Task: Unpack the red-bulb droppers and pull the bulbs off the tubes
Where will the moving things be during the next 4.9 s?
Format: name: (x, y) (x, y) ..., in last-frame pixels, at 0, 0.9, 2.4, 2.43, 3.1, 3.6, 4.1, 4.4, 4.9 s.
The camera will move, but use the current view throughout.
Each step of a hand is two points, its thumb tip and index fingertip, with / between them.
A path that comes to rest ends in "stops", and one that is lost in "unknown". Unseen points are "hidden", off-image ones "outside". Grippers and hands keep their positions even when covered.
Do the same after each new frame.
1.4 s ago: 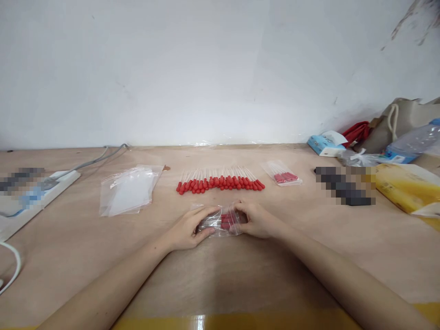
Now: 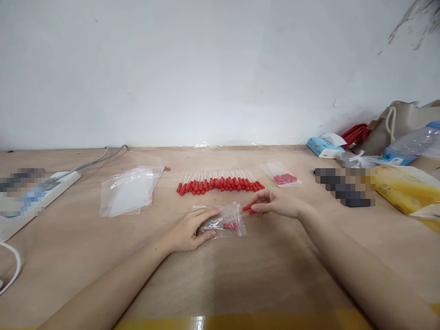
clear zip bag: (223, 223) (224, 221) (222, 217) (222, 218) (217, 218) (204, 203) (132, 188) hidden hidden
clear zip bag: (281, 174) (281, 174) (281, 174) (281, 174) (281, 174) (291, 165) (299, 158) hidden (208, 224)
small bunch of red-bulb droppers: (241, 211) (257, 181) hidden hidden hidden hidden hidden hidden hidden
red-bulb dropper: (221, 226) (221, 226) (263, 186) (266, 178) (265, 176) hidden hidden hidden hidden
left hand: (214, 233)/(223, 211) (215, 233)/(223, 212) (215, 233)/(228, 221) (216, 236)/(229, 224) (209, 212)/(204, 201) (191, 194)/(188, 195) (128, 193)/(113, 185) (151, 181)/(140, 169) (221, 238)/(225, 213)
right hand: (255, 208)/(251, 206) (257, 183)/(255, 179) (276, 182)/(277, 182) (280, 177)/(282, 177) (268, 179)/(267, 181) unknown

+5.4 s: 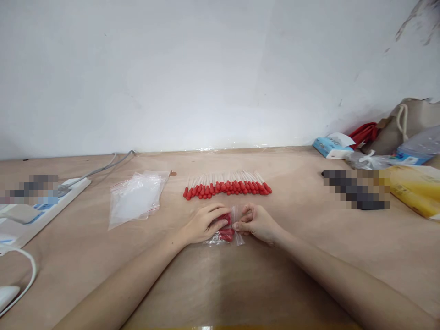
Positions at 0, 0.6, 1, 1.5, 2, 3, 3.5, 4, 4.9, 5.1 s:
small bunch of red-bulb droppers: hidden hidden hidden hidden hidden hidden (227, 220) (255, 193) (267, 184) (271, 184)
left hand: (225, 223)/(233, 213) (227, 222)/(239, 219) (228, 223)/(241, 220) (228, 223)/(240, 220) (234, 227)/(233, 227) (228, 241)/(227, 207) (225, 238)/(225, 208) (225, 237)/(228, 206) (216, 227)/(224, 213) (217, 228)/(224, 210)
right hand: (232, 226)/(243, 214) (237, 226)/(242, 213) (238, 226)/(239, 212) (235, 226)/(239, 212) (233, 228)/(239, 212) (238, 224)/(233, 217) (232, 223)/(234, 216) (269, 187)/(269, 186) (268, 194)/(265, 195) (243, 222)/(242, 221)

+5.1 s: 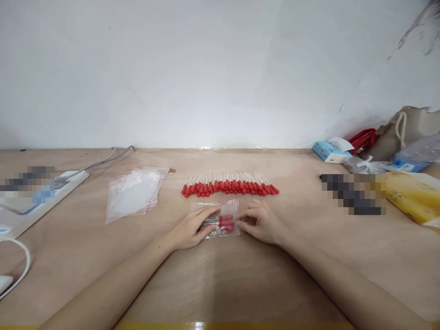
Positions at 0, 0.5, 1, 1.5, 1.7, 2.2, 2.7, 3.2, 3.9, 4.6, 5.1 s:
clear zip bag: (219, 220) (218, 221) (221, 219) (223, 219) (222, 219) (223, 219) (220, 218) (218, 218) (211, 225) (143, 183) hidden
small bunch of red-bulb droppers: hidden (221, 223) (261, 201) (265, 184) (263, 184) hidden hidden hidden hidden hidden hidden
red-bulb dropper: hidden hidden (223, 224) (223, 224) (223, 224) (223, 224) (224, 223) (267, 190) (267, 183) stops
left hand: (214, 226)/(221, 209) (217, 228)/(223, 209) (217, 227)/(226, 211) (217, 227)/(226, 216) (217, 227)/(226, 216) (218, 226)/(226, 211) (218, 227)/(226, 210) (213, 233)/(222, 220) (211, 209)/(213, 203) (148, 177)/(134, 172) (164, 182)/(158, 175)
right hand: (240, 221)/(239, 221) (233, 226)/(233, 223) (273, 195)/(270, 190) (272, 186)/(266, 181) (269, 190)/(260, 184) (255, 206)/(255, 206) (235, 227)/(236, 225) (278, 189)/(279, 186) (271, 188)/(269, 187) (276, 187)/(275, 185) (272, 192)/(270, 188)

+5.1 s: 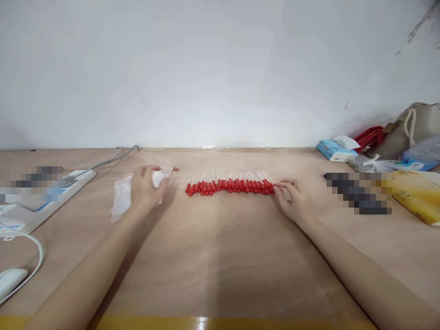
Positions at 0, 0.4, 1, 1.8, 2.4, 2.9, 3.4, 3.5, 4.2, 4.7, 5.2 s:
red rubber bulb: hidden hidden hidden (221, 214) (220, 214) (221, 216) (199, 199) (193, 199) stops
clear glass dropper tube: hidden hidden hidden (234, 213) (233, 216) (233, 217) (238, 202) (235, 202) (227, 206) stops
left hand: (168, 180)/(162, 173) (216, 225)/(225, 219) (226, 183)/(226, 181) (215, 218)/(224, 210) (223, 217)/(225, 217) (220, 218)/(224, 220) (198, 203)/(203, 198) (193, 201)/(197, 192) (200, 206)/(195, 204) (199, 204)/(194, 199) (220, 182)/(214, 182)
right hand: (275, 191)/(273, 187) (244, 236)/(232, 217) (244, 234)/(232, 215) (237, 216)/(232, 210) (236, 217)/(235, 218) (238, 219)/(236, 220) (245, 209)/(240, 208) (241, 207)/(239, 210) (221, 213)/(225, 208) (223, 213)/(225, 203) (250, 205)/(248, 206)

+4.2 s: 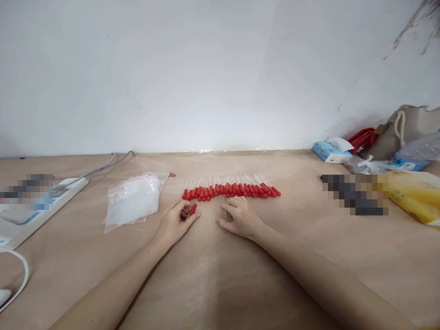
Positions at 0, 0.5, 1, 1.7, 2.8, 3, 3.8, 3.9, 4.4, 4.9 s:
red rubber bulb: hidden hidden hidden (212, 187) (219, 224) (219, 226) (204, 226) (204, 218) (182, 206) (188, 207)
clear glass dropper tube: hidden hidden hidden hidden (232, 225) (232, 227) (243, 218) (244, 209) (233, 204) (229, 207)
left hand: (197, 213)/(193, 210) (197, 211)/(191, 206) (218, 187)/(211, 188) (216, 183)/(211, 190) (219, 226)/(221, 222) (218, 227)/(217, 228) (204, 225)/(208, 227) (199, 219)/(204, 217) (186, 209)/(181, 206) (188, 210)/(185, 209)
right hand: (219, 219)/(224, 213) (221, 219)/(224, 208) (248, 210)/(246, 211) (248, 212)/(246, 213) (233, 226)/(230, 224) (234, 229)/(231, 228) (250, 222)/(243, 220) (252, 215)/(244, 209) (238, 207)/(239, 213) (232, 206)/(233, 213)

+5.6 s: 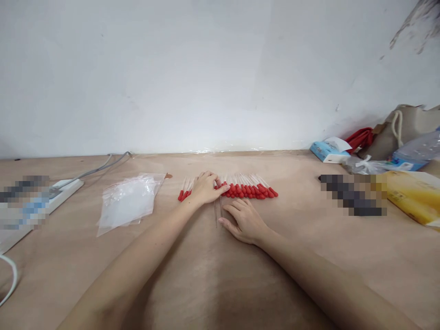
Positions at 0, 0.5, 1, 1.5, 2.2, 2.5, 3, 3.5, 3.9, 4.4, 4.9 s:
red rubber bulb: (219, 186) (210, 190) (210, 220) (214, 231) (190, 207) (172, 201) (175, 211) (179, 213) stops
clear glass dropper tube: hidden (227, 176) (228, 221) (228, 229) (234, 221) (236, 207) (224, 208) stops
red rubber bulb: hidden hidden hidden hidden hidden hidden hidden hidden (208, 182) (210, 226) (214, 229)
clear glass dropper tube: hidden hidden hidden hidden hidden hidden hidden hidden (218, 169) (226, 224) (227, 229)
left hand: (228, 186)/(220, 187) (205, 195)/(204, 196) (208, 223)/(208, 220) (214, 229)/(212, 228) (185, 212)/(189, 207) (173, 205)/(170, 201) (178, 210)/(175, 202) (214, 184)/(207, 184) (213, 180)/(208, 184) (215, 227)/(209, 226) (216, 231)/(213, 229)
right hand: (221, 220)/(224, 213) (240, 208)/(248, 185) (231, 224)/(227, 216) (232, 227)/(233, 229) (247, 223)/(239, 221) (244, 211)/(242, 214) (221, 217)/(225, 213) (234, 223)/(235, 214) (240, 216)/(238, 205) (230, 228)/(228, 218) (231, 230)/(231, 230)

